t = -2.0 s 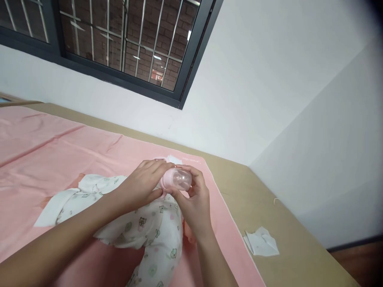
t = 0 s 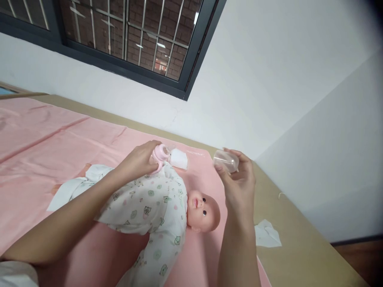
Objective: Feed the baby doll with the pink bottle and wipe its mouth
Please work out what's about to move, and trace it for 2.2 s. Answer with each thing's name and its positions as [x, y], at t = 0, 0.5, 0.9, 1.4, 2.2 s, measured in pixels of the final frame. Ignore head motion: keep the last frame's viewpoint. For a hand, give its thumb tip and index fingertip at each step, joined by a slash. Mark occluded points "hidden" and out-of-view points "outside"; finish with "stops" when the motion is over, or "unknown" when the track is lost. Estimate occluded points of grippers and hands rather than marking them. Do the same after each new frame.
pink baby bottle: [157, 155] [141, 150] [140, 151] [141, 154] [147, 158]
clear bottle cap: [226, 162] [212, 180] [214, 180] [213, 182] [216, 186]
left hand: [155, 162]/[163, 149] [143, 155]/[142, 142] [143, 156]/[139, 143] [140, 158]/[137, 146] [196, 180]/[196, 172]
right hand: [215, 163]/[228, 150] [209, 182]/[215, 173] [213, 177]/[217, 173] [216, 177]/[217, 174] [223, 180]/[214, 181]

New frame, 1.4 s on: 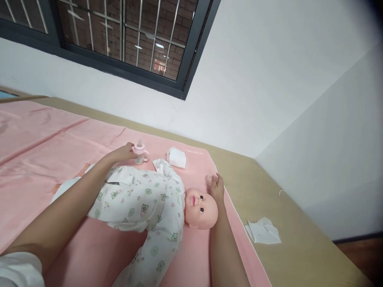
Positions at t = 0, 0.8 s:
left hand: [138, 157]/[136, 145] [193, 178]/[193, 170]

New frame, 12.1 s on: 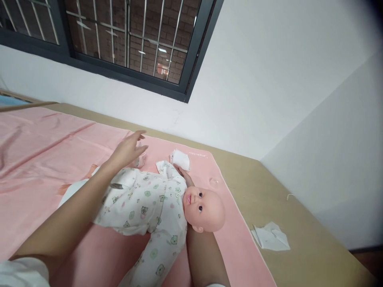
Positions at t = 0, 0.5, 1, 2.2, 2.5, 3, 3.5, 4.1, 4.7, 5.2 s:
baby doll in white pajamas: [144, 201] [150, 208] [158, 219] [153, 215] stops
white tissue: [181, 159] [181, 159] [181, 159] [181, 159] [181, 159] [185, 161] [197, 166] [213, 185] [203, 218] [207, 205]
left hand: [148, 146]/[146, 133] [207, 183]/[202, 190] [224, 197]/[218, 205] unknown

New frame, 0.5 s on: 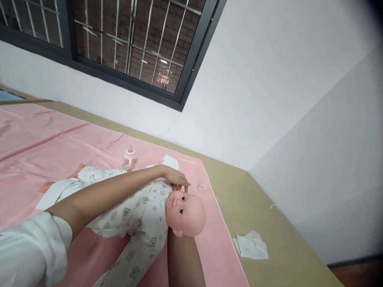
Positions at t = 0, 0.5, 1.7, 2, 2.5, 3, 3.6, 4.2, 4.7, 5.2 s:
baby doll in white pajamas: [131, 207] [136, 216] [128, 198] [127, 195] stops
white tissue: [171, 163] [171, 163] [171, 163] [171, 163] [173, 165] [183, 170] [192, 187] [175, 212] [178, 201] [169, 220]
left hand: [191, 187]/[186, 194] [204, 201]/[200, 210] unknown

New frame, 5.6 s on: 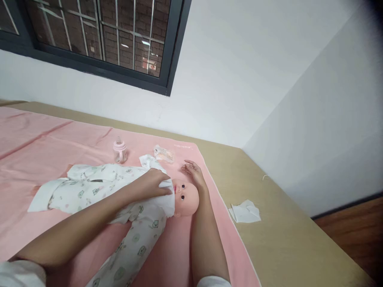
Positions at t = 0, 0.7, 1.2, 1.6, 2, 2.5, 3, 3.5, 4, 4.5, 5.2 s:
white tissue: [166, 199] [163, 196] [165, 191] [164, 188] [165, 191] [164, 192] [158, 200] [159, 200] [160, 196] [162, 191] [162, 192]
left hand: [170, 190]/[159, 187] [168, 187]/[163, 187] [167, 183]/[167, 185] [162, 178]/[169, 185] [159, 185]/[173, 191] [163, 186]/[166, 192] [165, 189]/[157, 190] [165, 187]/[161, 191] [165, 182]/[164, 185] [165, 180]/[167, 183] [164, 184]/[170, 193]

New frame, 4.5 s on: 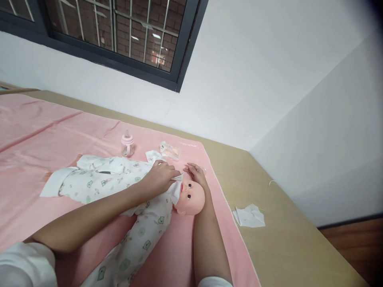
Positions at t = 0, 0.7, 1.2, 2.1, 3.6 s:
white tissue: [175, 191] [176, 192] [178, 196] [172, 199] [177, 193]
left hand: [172, 178]/[174, 181] [171, 182]/[177, 191] [174, 186]/[176, 192] [175, 186]/[171, 187] [173, 182]/[178, 188]

